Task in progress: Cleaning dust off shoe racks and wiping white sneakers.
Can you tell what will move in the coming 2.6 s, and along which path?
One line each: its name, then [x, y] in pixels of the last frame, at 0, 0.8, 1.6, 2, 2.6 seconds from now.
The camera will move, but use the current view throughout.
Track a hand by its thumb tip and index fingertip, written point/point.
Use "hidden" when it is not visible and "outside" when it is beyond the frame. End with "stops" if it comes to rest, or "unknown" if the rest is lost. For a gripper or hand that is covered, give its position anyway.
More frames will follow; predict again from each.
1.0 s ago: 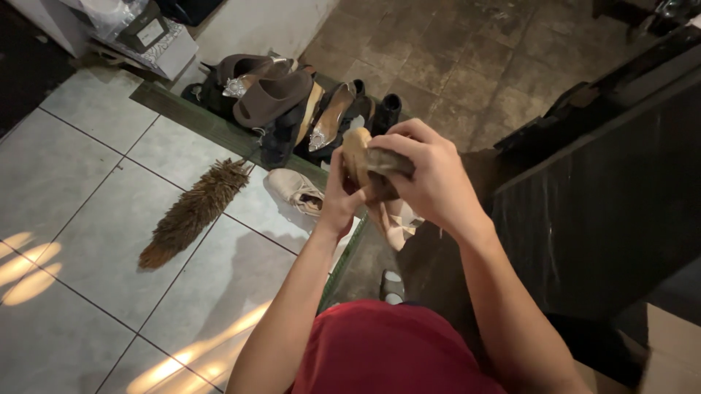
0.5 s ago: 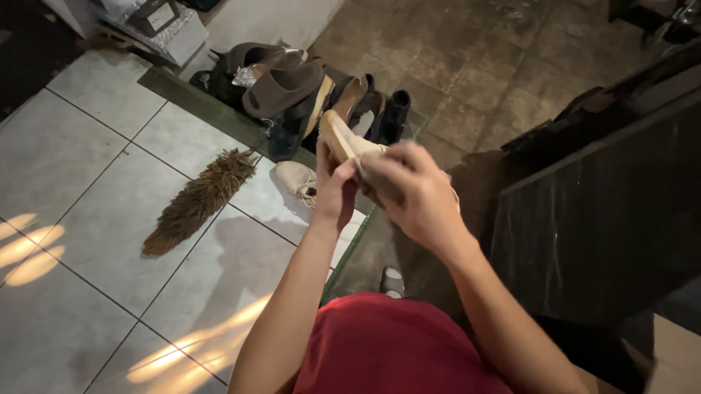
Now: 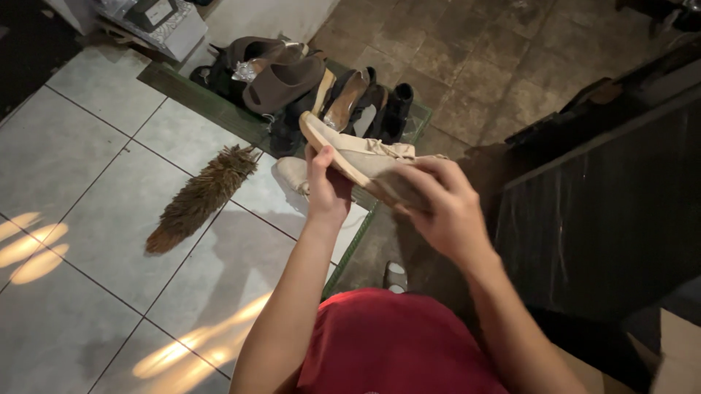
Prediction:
white lace-up sneaker: [364, 162] [375, 168] [392, 182] [382, 162] [355, 180]
gray-brown shoe brush: [403, 190] [433, 201] [463, 241] [471, 213] [506, 181]
left hand: [324, 150]/[323, 130] [312, 158]/[331, 140] [318, 139]/[340, 122] [328, 135]/[311, 131] [317, 133]/[300, 116]
right hand: [404, 206]/[398, 168] [438, 216]/[429, 185] [437, 229]/[445, 197] [422, 220]/[445, 192] [482, 182]/[500, 157]

